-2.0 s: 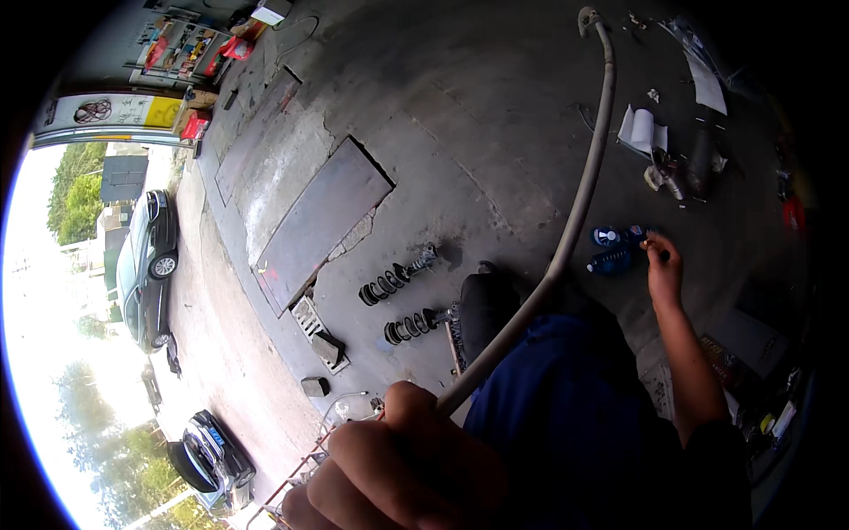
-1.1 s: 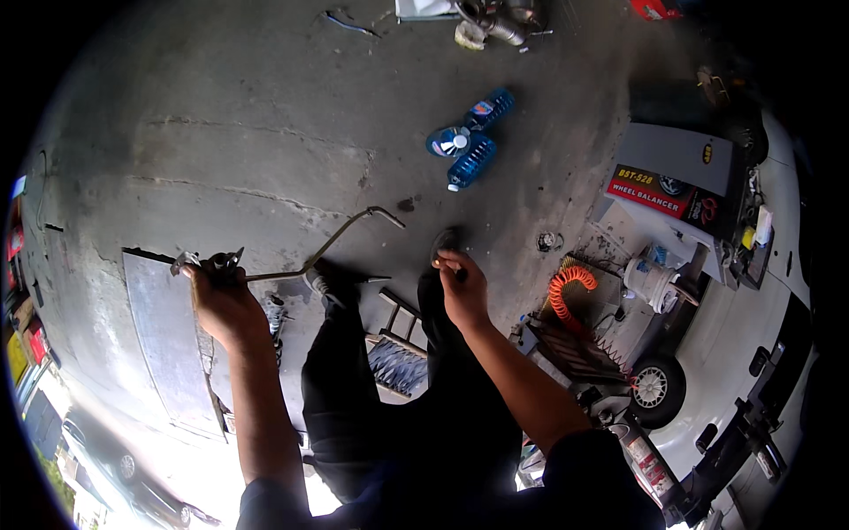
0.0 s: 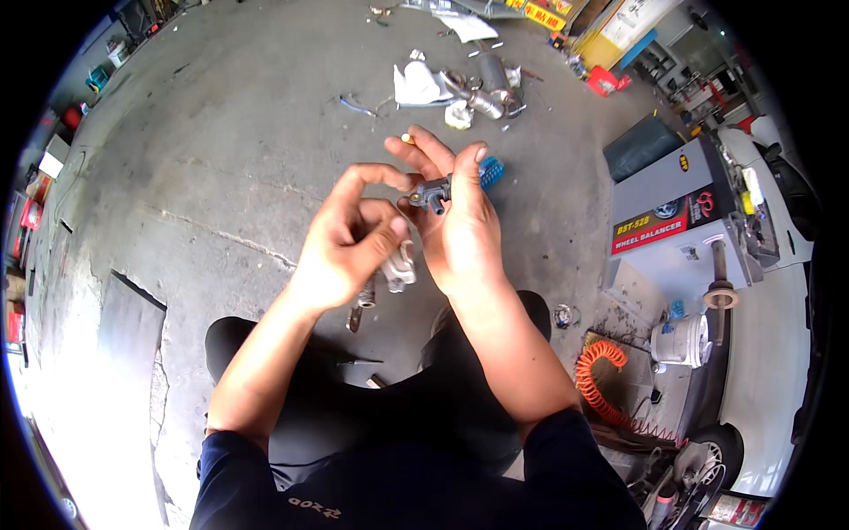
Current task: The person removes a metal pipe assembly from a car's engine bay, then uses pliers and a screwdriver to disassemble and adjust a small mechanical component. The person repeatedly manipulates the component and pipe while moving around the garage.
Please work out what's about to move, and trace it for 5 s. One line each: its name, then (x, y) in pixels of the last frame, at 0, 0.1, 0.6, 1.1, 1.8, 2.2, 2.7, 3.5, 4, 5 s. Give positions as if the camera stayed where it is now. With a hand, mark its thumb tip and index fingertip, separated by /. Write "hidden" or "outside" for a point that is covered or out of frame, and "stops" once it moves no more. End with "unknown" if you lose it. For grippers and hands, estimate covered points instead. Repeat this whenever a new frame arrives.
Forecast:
bent metal pipe with hose: (365, 298) (384, 327) (439, 458) (437, 499) (435, 486) (363, 443) (349, 413) (379, 442) (385, 441) (388, 439)
small black plastic sensor: (431, 195) (451, 203) (515, 350) (503, 449) (495, 422) (345, 309) (317, 274) (365, 313) (380, 317) (392, 315)
cigarette: (407, 138) (424, 135) (639, 204) (741, 390) (681, 341) (605, 451) outside outside outside (457, 305)
silver metal bracket: (398, 265) (429, 287) (495, 416) (501, 475) (493, 459) (385, 390) (366, 360) (403, 397) (411, 398) (421, 397)
left hand: (395, 214)/(394, 184) (431, 244)/(431, 195) (488, 366)/(508, 320) (491, 440)/(504, 416) (479, 420)/(483, 391) (329, 349)/(332, 279) (298, 310)/(305, 258) (355, 351)/(328, 296) (365, 352)/(332, 301) (377, 349)/(334, 324)
right hand: (489, 146)/(413, 138) (519, 146)/(426, 134) (596, 374)/(642, 164) (568, 516)/(770, 285) (548, 462)/(724, 259) (654, 524)/(628, 420) outside outside outside (480, 313)/(481, 297)

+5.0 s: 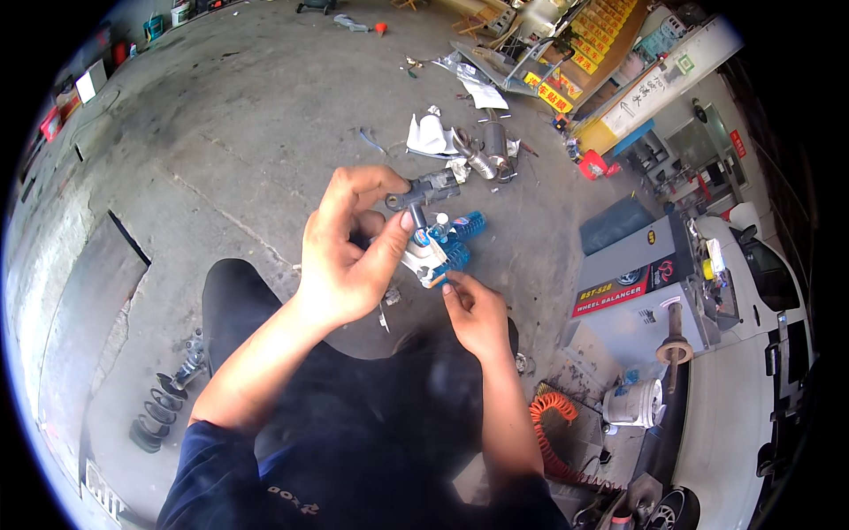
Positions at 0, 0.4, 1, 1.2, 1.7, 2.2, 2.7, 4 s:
bent metal pipe with hose: (389, 298) (385, 313) (386, 326) (387, 299) (359, 280) (353, 282) (360, 288) (354, 281)
small black plastic sensor: (423, 191) (453, 226) (463, 231) (456, 198) (411, 169) (398, 180) (396, 188) (395, 194)
silver metal bracket: (423, 258) (434, 280) (431, 287) (427, 248) (391, 208) (380, 209) (387, 215) (380, 219)
left hand: (404, 219)/(391, 185) (436, 239)/(430, 207) (437, 254)/(434, 218) (422, 215)/(423, 184) (390, 178)/(394, 159) (381, 180)/(385, 171) (382, 187)/(382, 180) (380, 184)/(380, 189)
right hand: (454, 287)/(456, 278) (491, 269)/(498, 237) (478, 248)/(485, 220) (465, 209)/(473, 181) (419, 180)/(426, 159) (397, 192)/(404, 171) (391, 197)/(403, 180) (381, 205)/(398, 187)

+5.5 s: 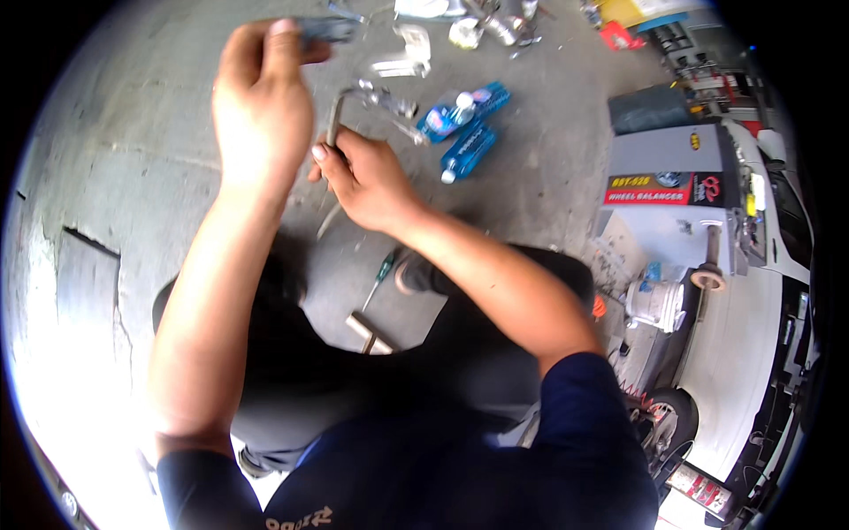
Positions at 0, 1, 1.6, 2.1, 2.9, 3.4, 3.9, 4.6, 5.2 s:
bent metal pipe with hose: (330, 139) (276, 176) stops
small black plastic sensor: (321, 29) (226, 57) (311, 76) (314, 85) (403, 186) (394, 191) (399, 197) (421, 190) (467, 207)
green-handled screwdriver: (381, 276) (381, 276) (377, 289) (394, 146) (499, 273) (474, 250) (491, 251) (585, 244) (695, 310)
left hand: (287, 24)/(302, 32) (198, 45)/(229, 39) (293, 54)/(324, 44) (293, 74)/(355, 45) (432, 227)/(454, 185) (428, 220)/(410, 195) (440, 220)/(412, 203) (439, 209)/(434, 167) (468, 231)/(462, 190)
right hand: (322, 149)/(334, 162) (385, 200)/(383, 205) (379, 281)/(376, 274) (410, 166)/(411, 173) (477, 227)/(460, 208) (464, 221)/(479, 216) (468, 215)/(489, 210) (475, 187)/(457, 207) (505, 208)/(477, 236)

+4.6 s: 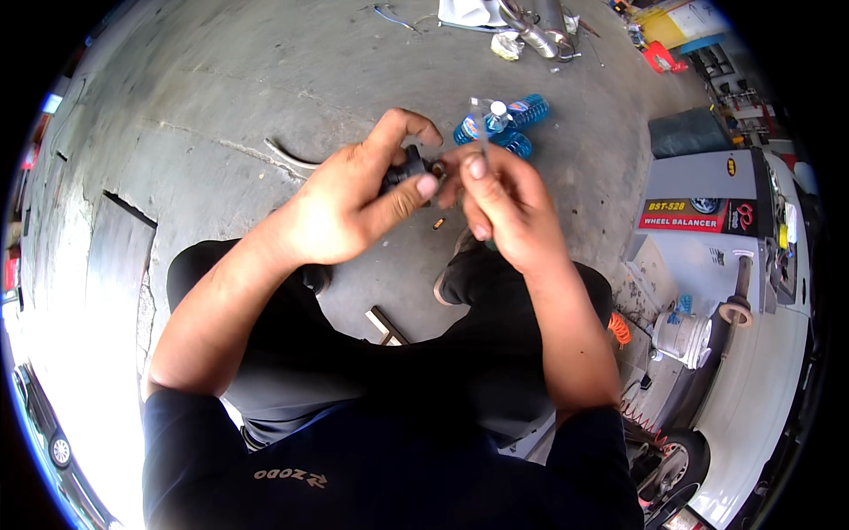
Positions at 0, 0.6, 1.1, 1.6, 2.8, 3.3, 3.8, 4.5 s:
small black plastic sensor: (411, 170) (447, 182) (433, 171) (442, 156) (452, 146) (416, 124) (415, 137) (425, 147)
green-handled screwdriver: (483, 159) (516, 172) (515, 201) (507, 180) (509, 201) (474, 165) (447, 174) (452, 175)
left hand: (426, 187)/(426, 149) (452, 208)/(443, 166) (437, 195)/(445, 158) (421, 165)/(450, 142) (430, 152)/(460, 136) (380, 110)/(438, 124) (398, 127)/(434, 132) (404, 134)/(438, 139)
right hand: (460, 166)/(450, 190) (482, 182)/(459, 212) (452, 196)/(478, 187) (462, 185)/(466, 172) (430, 168)/(459, 169) (459, 176)/(470, 158) (451, 189)/(467, 200) (451, 186)/(465, 210)

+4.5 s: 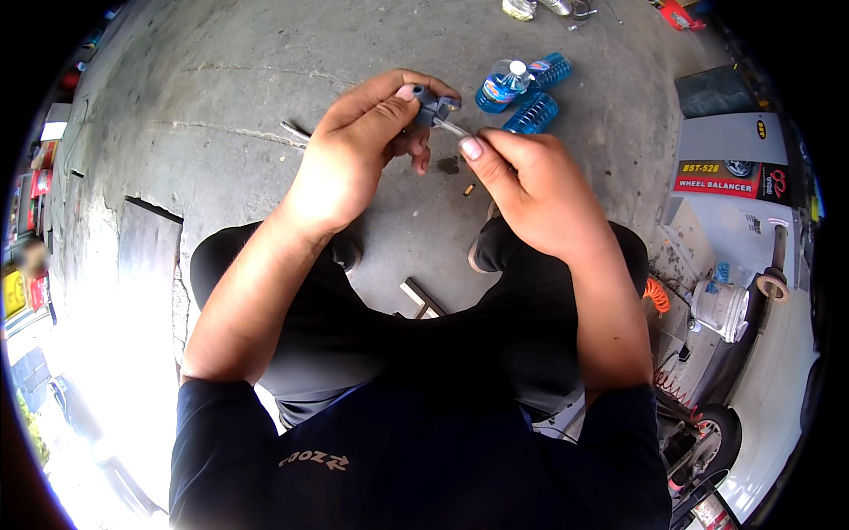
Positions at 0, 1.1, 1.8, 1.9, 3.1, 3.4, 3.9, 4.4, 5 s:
small black plastic sensor: (434, 107) (454, 111) (449, 110) (448, 110) (438, 106) (436, 115) (434, 109) (445, 109) (449, 119)
green-handled screwdriver: (464, 134) (537, 141) (531, 142) (531, 143) (546, 139) (544, 139) (545, 140) (549, 139) (538, 149)
small gray plastic sensor cover: hidden hidden (456, 132) (457, 132) (505, 128) (503, 128) (502, 130) (487, 122) (467, 122)
left hand: (409, 96)/(449, 99) (425, 103)/(470, 99) (422, 89)/(463, 112) (422, 89)/(463, 112) (436, 116)/(455, 118) (453, 136)/(459, 120) (448, 125)/(455, 122) (428, 130)/(462, 107) (447, 141)/(470, 109)
right hand: (468, 147)/(487, 173) (459, 139)/(475, 126) (463, 141)/(472, 122) (467, 140)/(476, 122) (519, 134)/(513, 112) (518, 135)/(513, 112) (516, 134)/(511, 111) (501, 132)/(503, 102) (483, 136)/(490, 114)

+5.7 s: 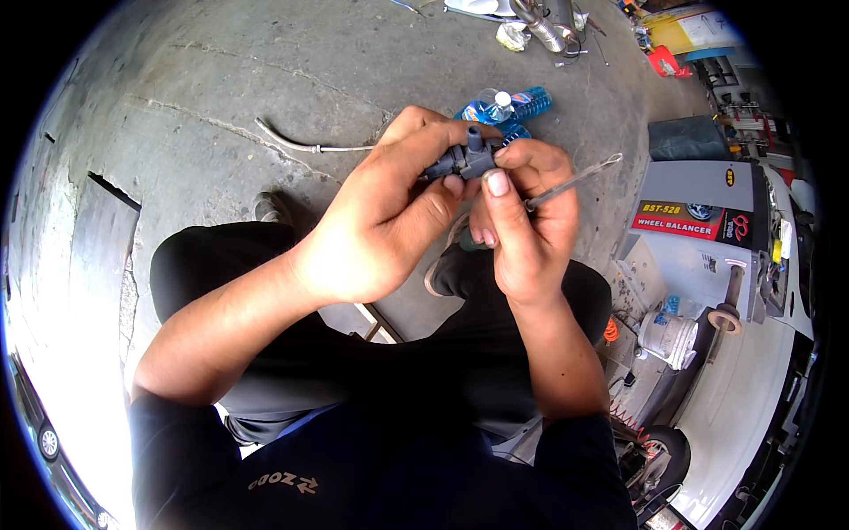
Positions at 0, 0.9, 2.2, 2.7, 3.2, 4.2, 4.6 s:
small black plastic sensor: (462, 159) (469, 173) (470, 183) (480, 212) (479, 194) (470, 208) (467, 159)
green-handled screwdriver: (544, 197) (554, 215) (555, 184) (553, 190) (555, 186) (528, 270) (552, 196)
left hand: (448, 178)/(480, 136) (477, 199)/(493, 151) (467, 168)/(488, 190) (475, 203)/(473, 186) (487, 214)/(478, 159) (477, 217)/(471, 182) (469, 194)/(470, 125)
right hand: (495, 178)/(505, 160) (497, 196)/(507, 182) (494, 171)/(471, 152) (496, 185)/(465, 176) (496, 173)/(496, 170) (465, 229)/(489, 200) (502, 177)/(486, 175)

